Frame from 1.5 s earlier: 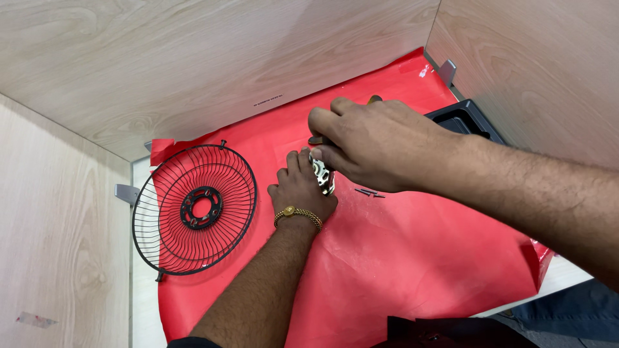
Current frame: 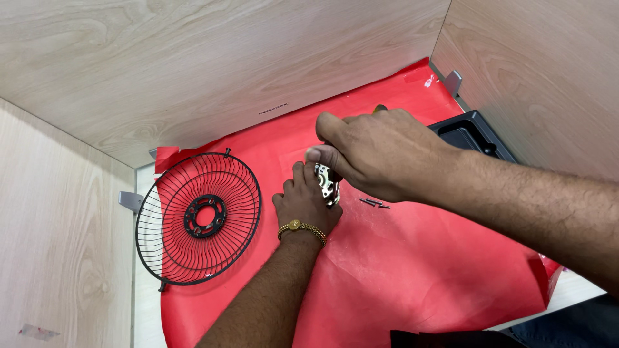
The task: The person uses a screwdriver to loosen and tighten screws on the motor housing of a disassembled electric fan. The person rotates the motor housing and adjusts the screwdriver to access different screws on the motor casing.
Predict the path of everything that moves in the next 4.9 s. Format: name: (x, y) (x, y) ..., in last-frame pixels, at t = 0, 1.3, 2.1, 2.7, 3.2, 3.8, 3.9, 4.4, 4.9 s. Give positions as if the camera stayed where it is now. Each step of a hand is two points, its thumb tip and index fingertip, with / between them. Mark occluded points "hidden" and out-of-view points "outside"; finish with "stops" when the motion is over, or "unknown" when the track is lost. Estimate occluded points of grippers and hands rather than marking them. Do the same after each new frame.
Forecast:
right hand: (325, 159)/(341, 142) (317, 173)/(318, 159) (326, 173)/(334, 157) (320, 163)/(325, 148) (327, 171)/(328, 153) (319, 169)/(325, 151) (318, 172)/(315, 155) (328, 165)/(340, 146) (318, 169)/(329, 146)

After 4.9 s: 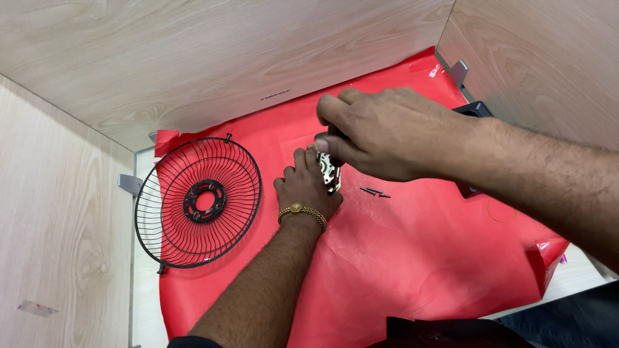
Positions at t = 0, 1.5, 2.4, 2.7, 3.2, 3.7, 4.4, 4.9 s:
right hand: (323, 151)/(335, 129) (329, 148)/(344, 124) (344, 148)/(331, 139) (338, 149)/(340, 134) (335, 158)/(335, 141) (340, 152)/(362, 130) (340, 151)/(364, 129) (345, 161)/(321, 143)

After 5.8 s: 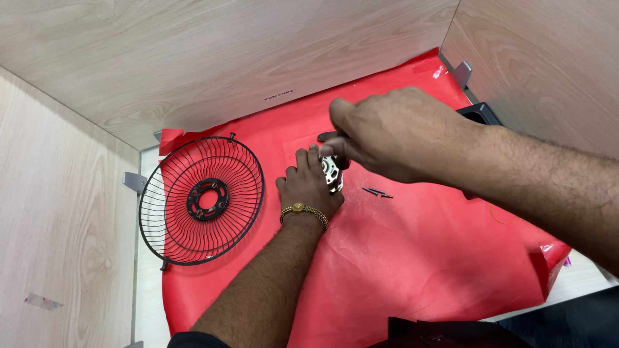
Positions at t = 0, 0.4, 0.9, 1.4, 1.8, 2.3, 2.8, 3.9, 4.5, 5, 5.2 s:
right hand: (340, 149)/(359, 133) (347, 148)/(364, 129) (327, 157)/(330, 135) (337, 158)/(348, 140) (345, 159)/(343, 140) (336, 148)/(355, 129) (329, 152)/(330, 136) (353, 154)/(353, 133) (356, 148)/(348, 131) (351, 143)/(361, 125) (356, 148)/(343, 132)

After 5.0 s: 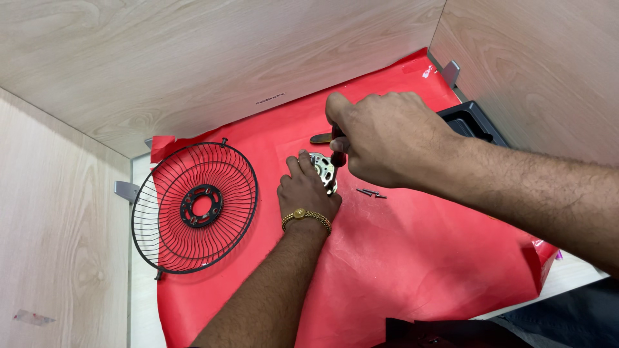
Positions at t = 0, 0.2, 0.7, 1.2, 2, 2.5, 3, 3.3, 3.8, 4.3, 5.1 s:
black-handled screwdriver: (338, 147) (340, 152) (340, 150) (342, 146) (363, 160) (358, 174) stops
silver bolt: hidden hidden hidden hidden (477, 168) hidden hidden hidden (377, 156) (354, 198) (360, 201)
left hand: (332, 200)/(299, 152) (332, 202)/(304, 151) (333, 197)/(300, 151) (330, 200)/(299, 151) (330, 193)/(305, 150) (328, 203)/(312, 152) (329, 201)/(308, 149) (326, 208)/(285, 153) (364, 206)/(347, 198) (357, 203)/(353, 197) (356, 202)/(353, 205)
right hand: (344, 146)/(353, 127) (349, 151)/(335, 134) (345, 151)/(351, 130) (350, 135)/(359, 117) (390, 181)/(396, 159) (461, 145)/(459, 142) (479, 162)/(483, 162) (470, 151)/(485, 155) (380, 158)/(370, 157) (357, 190)/(355, 197) (363, 194)/(365, 205)

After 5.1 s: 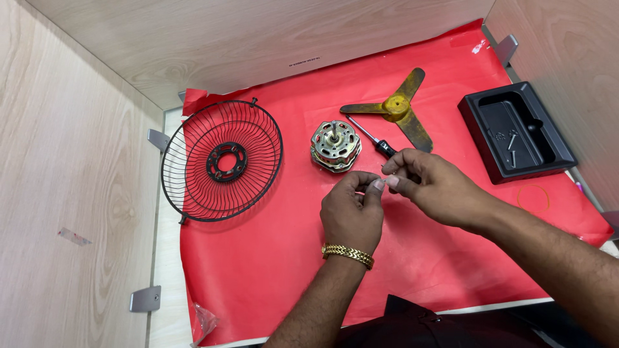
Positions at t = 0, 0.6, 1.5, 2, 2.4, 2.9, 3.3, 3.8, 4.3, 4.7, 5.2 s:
silver bolt: (385, 182) (380, 178) (384, 163) (354, 152) (345, 160) (332, 171) (323, 178) (323, 178) hidden hidden hidden
left hand: (379, 182)/(375, 184) (376, 181)/(372, 185) (359, 170)/(360, 174) (335, 163)/(333, 167) (300, 164)/(301, 163) (319, 198)/(321, 198) (315, 196)/(318, 198) (317, 200)/(320, 196) (326, 183)/(330, 183) (326, 178)/(330, 182) (322, 179)/(329, 174)
right hand: (388, 174)/(387, 185) (386, 172)/(386, 185) (391, 160)/(388, 162) (358, 153)/(358, 157) (357, 159)/(355, 157) (345, 171)/(342, 165) (338, 182)/(336, 178) (338, 184)/(334, 172) (329, 175)/(328, 146) stops

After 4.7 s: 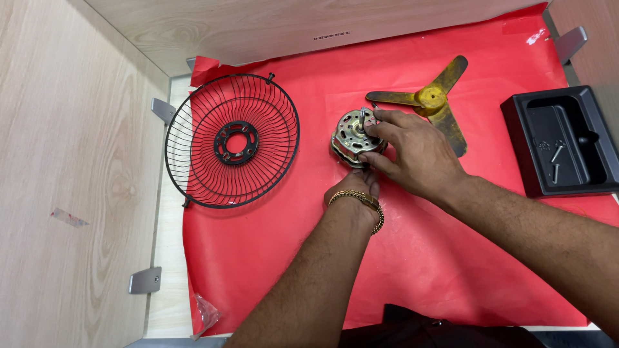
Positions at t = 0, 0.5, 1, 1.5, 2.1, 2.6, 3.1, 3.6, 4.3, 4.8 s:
black-handled screwdriver: hidden hidden hidden (413, 147) (460, 94) (420, 112) (425, 108) (427, 110) (419, 118) (426, 121)
metal fan motor: (359, 137) (358, 136) (358, 134) (359, 131) (359, 126) (367, 125) (369, 124) (369, 125) stops
silver bolt: hidden hidden (361, 154) hidden hidden (355, 140) (355, 145) (356, 147) (358, 156) (359, 155)
left hand: (360, 163)/(363, 167) (353, 164)/(361, 159) (357, 158)/(364, 154) (367, 134)/(366, 148) (365, 133)/(366, 146) (375, 136)/(369, 148) (377, 134)/(370, 148) (377, 135)/(368, 148) (383, 138)/(368, 147) (385, 139)/(367, 146)
right hand: (367, 159)/(370, 125) (367, 157)/(370, 127) (379, 154)/(371, 126) (411, 174)/(435, 154) (441, 78)/(481, 61) (419, 89)/(466, 58) (429, 78)/(475, 61) (431, 80)/(475, 61) (429, 77)/(449, 42) (442, 74)/(455, 56)

